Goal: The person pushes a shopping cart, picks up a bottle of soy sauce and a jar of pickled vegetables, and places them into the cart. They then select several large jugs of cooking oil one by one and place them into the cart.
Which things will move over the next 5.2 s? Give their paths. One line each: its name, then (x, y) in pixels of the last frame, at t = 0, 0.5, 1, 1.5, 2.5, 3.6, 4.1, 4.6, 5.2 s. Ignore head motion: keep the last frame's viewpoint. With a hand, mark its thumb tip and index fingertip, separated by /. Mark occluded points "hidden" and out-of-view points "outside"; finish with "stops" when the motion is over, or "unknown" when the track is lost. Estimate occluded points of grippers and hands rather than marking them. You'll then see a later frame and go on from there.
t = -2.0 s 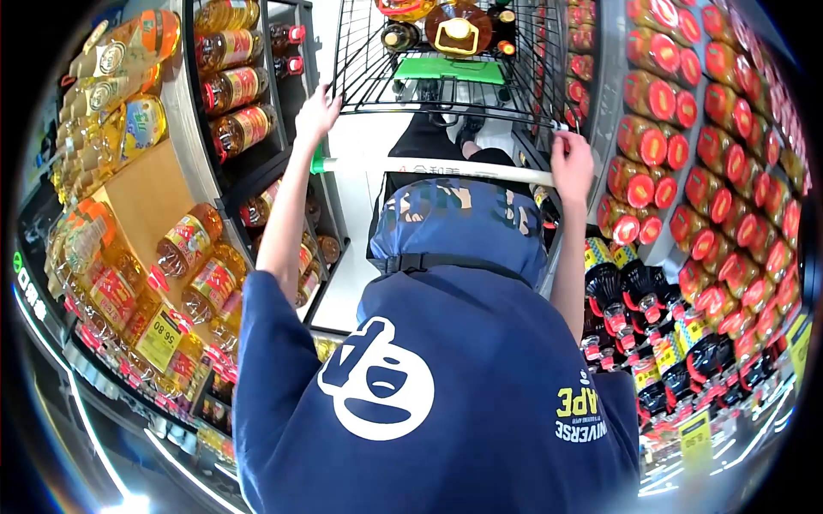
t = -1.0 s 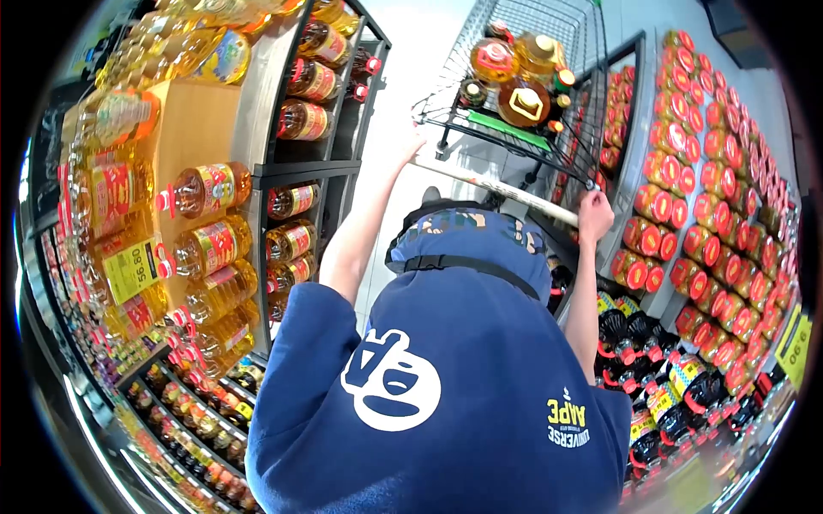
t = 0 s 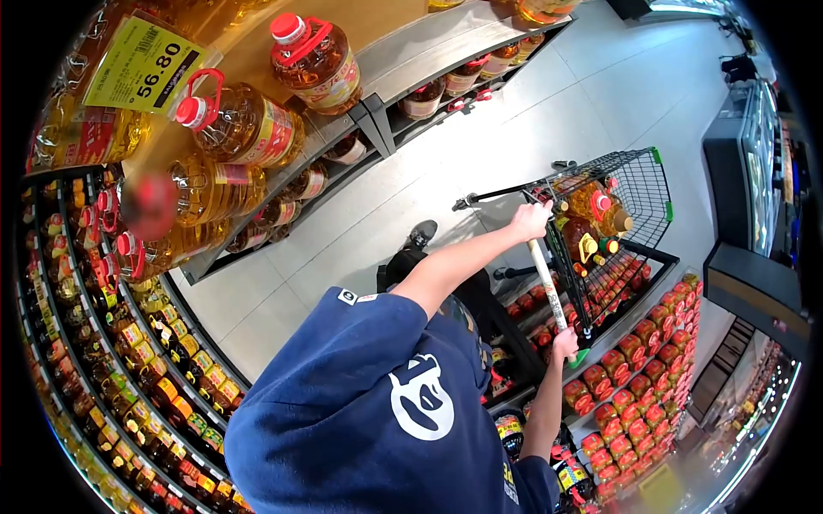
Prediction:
black wire shopping cart with green trim: (599, 231) (600, 233) (607, 248) (607, 266) (607, 265) (614, 223) (614, 224) (628, 228) (633, 245)
left hand: (539, 225)/(545, 207) (542, 223)/(548, 207) (549, 220)/(555, 207) (554, 212)/(560, 197) (562, 215)/(568, 208) (555, 199)/(562, 189) (550, 197)/(558, 187) (541, 200)/(549, 188) (546, 196)/(554, 181)
right hand: (571, 326)/(567, 333) (571, 324)/(567, 331) (575, 322)/(569, 332) (579, 320)/(572, 326) (579, 320)/(573, 325) (577, 311)/(572, 314) (578, 309)/(574, 313) (583, 308)/(579, 311) (588, 310)/(580, 315)

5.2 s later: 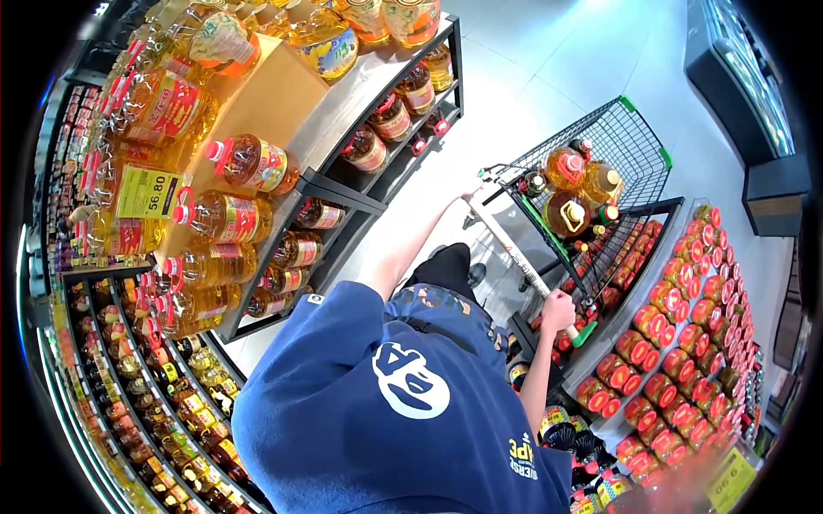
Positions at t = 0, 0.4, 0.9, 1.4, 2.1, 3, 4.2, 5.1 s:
black wire shopping cart with green trim: (581, 199) (578, 197) (574, 202) (565, 190) (559, 170) (538, 159) (503, 143) (488, 146)
left hand: (457, 192)/(463, 175) (475, 182)/(484, 168) (470, 190)/(476, 176) (456, 172)/(464, 161) (435, 154)/(443, 145) (413, 144)/(426, 130) (370, 142)/(386, 122) (356, 138)/(366, 122)
right hand: (562, 291)/(559, 300) (562, 293)/(559, 302) (558, 298)/(553, 306) (542, 280)/(538, 289) (525, 251)/(525, 265) (512, 247)/(517, 257) (477, 238)/(487, 247) (453, 233)/(457, 240)

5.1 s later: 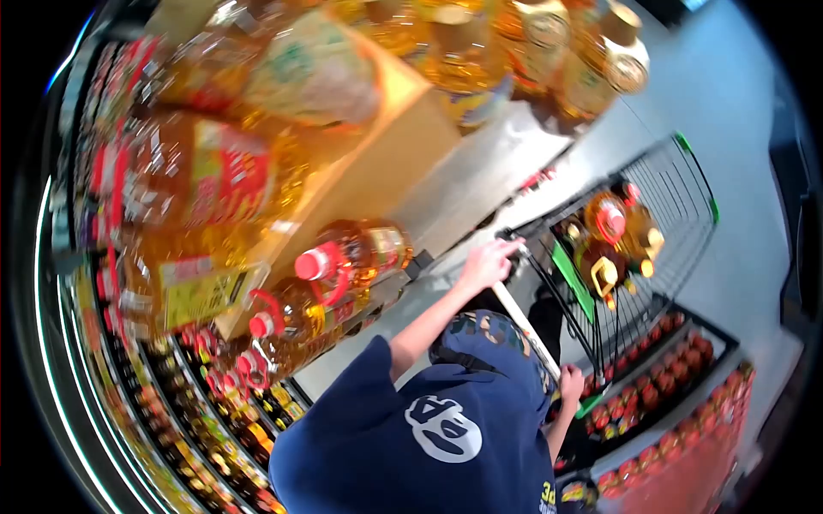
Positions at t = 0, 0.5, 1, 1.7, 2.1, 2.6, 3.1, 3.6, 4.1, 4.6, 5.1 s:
black wire shopping cart with green trim: (611, 257) (615, 253) (615, 253) (615, 253) (615, 253) (615, 253) (619, 249) (628, 237) (636, 238) (576, 269) (576, 269)
oil jug with gold cap and orange label: (640, 235) (640, 235) (650, 227) (636, 229) (644, 234) (632, 236) (633, 239) (649, 236) (655, 296) (634, 345) (589, 302)
left hand: (505, 261)/(520, 241) (583, 226)/(591, 210) (661, 248)/(668, 230) (656, 248)/(666, 229) (655, 250)/(669, 239) (618, 205)/(623, 180) (593, 198)/(605, 179) (586, 196)/(599, 176) (605, 182)/(607, 169) (583, 259)/(602, 234) (542, 348)/(519, 286)
right hand: (564, 367)/(564, 369) (612, 329)/(605, 346) (677, 252)/(670, 255) (654, 213)/(651, 209) (660, 238)/(664, 218) (659, 224)/(660, 227) (656, 229)/(657, 231) (660, 244)/(660, 239) (679, 313)/(679, 307) (661, 378)/(663, 367) (619, 349)/(619, 342)

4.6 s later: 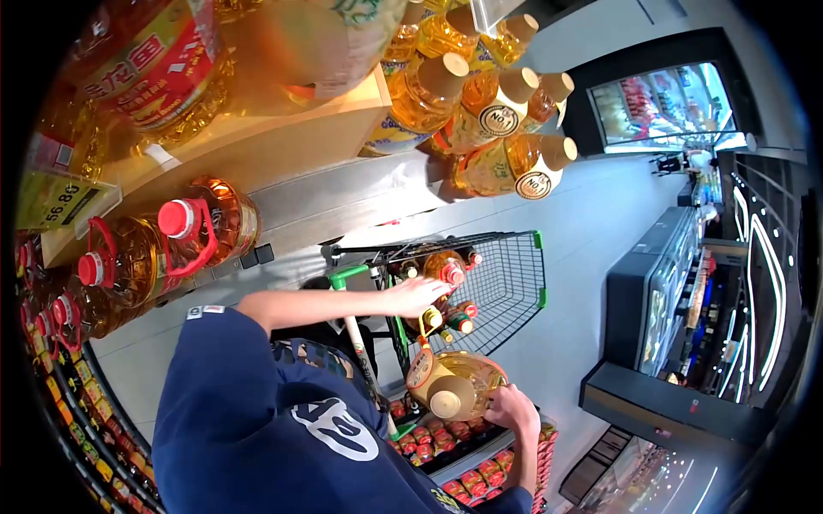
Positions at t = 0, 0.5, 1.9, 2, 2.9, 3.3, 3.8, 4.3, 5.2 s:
black wire shopping cart with green trim: (450, 296) (450, 296) (450, 296) (450, 296) (450, 296) (450, 296) (454, 324) (465, 336) (452, 340)
oil jug with gold cap and orange label: (455, 383) (434, 336) (426, 177) (427, 176) (445, 170) (433, 166) (429, 168) stops
left hand: (423, 302)/(446, 287) (389, 367)/(389, 306) (389, 215)/(374, 147) (393, 213)/(378, 145) (406, 205)/(403, 139) (409, 208)/(406, 140) (401, 213)/(380, 158) (370, 286)/(376, 264) (369, 284)/(375, 263)
right hand: (488, 409)/(488, 401) (475, 372)/(473, 368) (453, 169)/(452, 154) (455, 168)/(451, 152) (479, 165)/(483, 140) (455, 317)/(462, 309) (423, 401)/(426, 403) (424, 402)/(424, 404) (426, 403)/(422, 408)

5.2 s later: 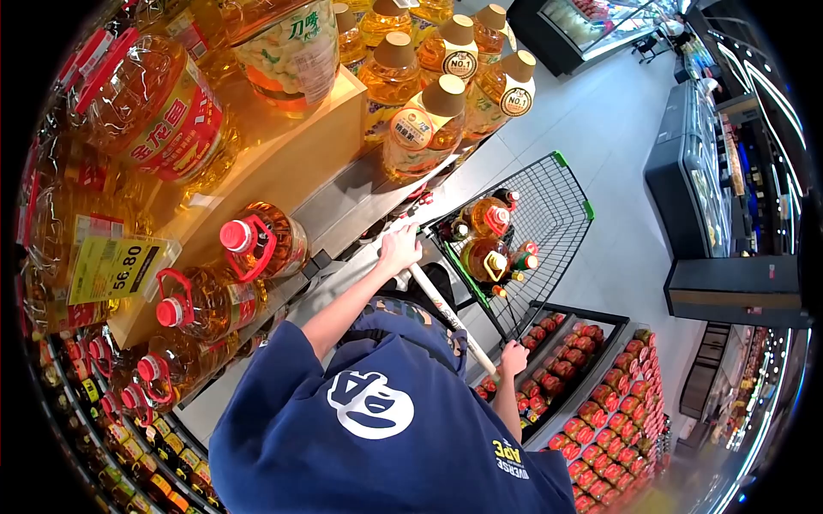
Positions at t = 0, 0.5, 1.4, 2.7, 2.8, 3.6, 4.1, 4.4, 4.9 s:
black wire shopping cart with green trim: (504, 251) (506, 249) (496, 274) (496, 361) (483, 369) (464, 399) (477, 376) (486, 361) (477, 318)
yellow oil jug with red cap and handle: (489, 217) (489, 217) (489, 217) (489, 217) (489, 217) (489, 217) (489, 217) (489, 217) (448, 257)
left hand: (419, 242)/(416, 222) (416, 244)/(416, 224) (412, 246)/(414, 229) (352, 316)/(362, 299) (346, 326)/(352, 309) (330, 357)/(330, 341) (332, 348)/(335, 330) (376, 337)/(388, 321) (451, 290)/(459, 279)
right hand: (516, 340)/(515, 348) (516, 339)/(515, 349) (512, 344)/(513, 348) (479, 398)/(484, 393) (472, 405)/(477, 399) (454, 424)/(459, 419) (456, 416)/(458, 414) (460, 408)/(460, 408) (466, 398)/(463, 402)

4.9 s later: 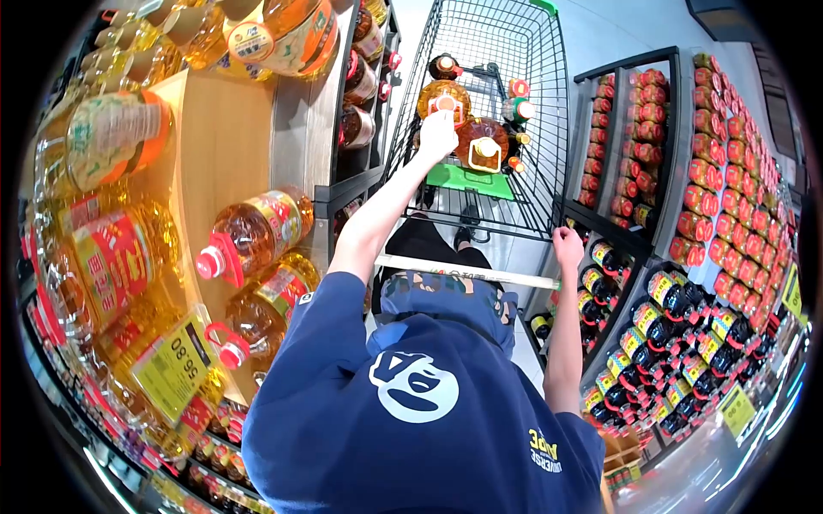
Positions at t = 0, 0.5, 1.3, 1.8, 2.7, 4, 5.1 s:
black wire shopping cart with green trim: (486, 135) (483, 132) (479, 126) (480, 112) (505, 63) stops
yellow oil jug with red cap and handle: (444, 103) (446, 97) (451, 101) (469, 103) (509, 174) (296, 164) (248, 155)
left hand: (452, 129)/(451, 112) (458, 121)/(455, 106) (443, 120)/(445, 111) (471, 104)/(471, 98) (560, 246)/(554, 228) (140, 243)/(152, 229) (202, 139)/(216, 147)
right hand: (556, 227)/(557, 233) (516, 214)/(521, 216) (508, 211)/(511, 219) (518, 201)/(521, 207) (552, 165)/(525, 144) (392, 99)/(371, 99) (403, 155)/(392, 157)

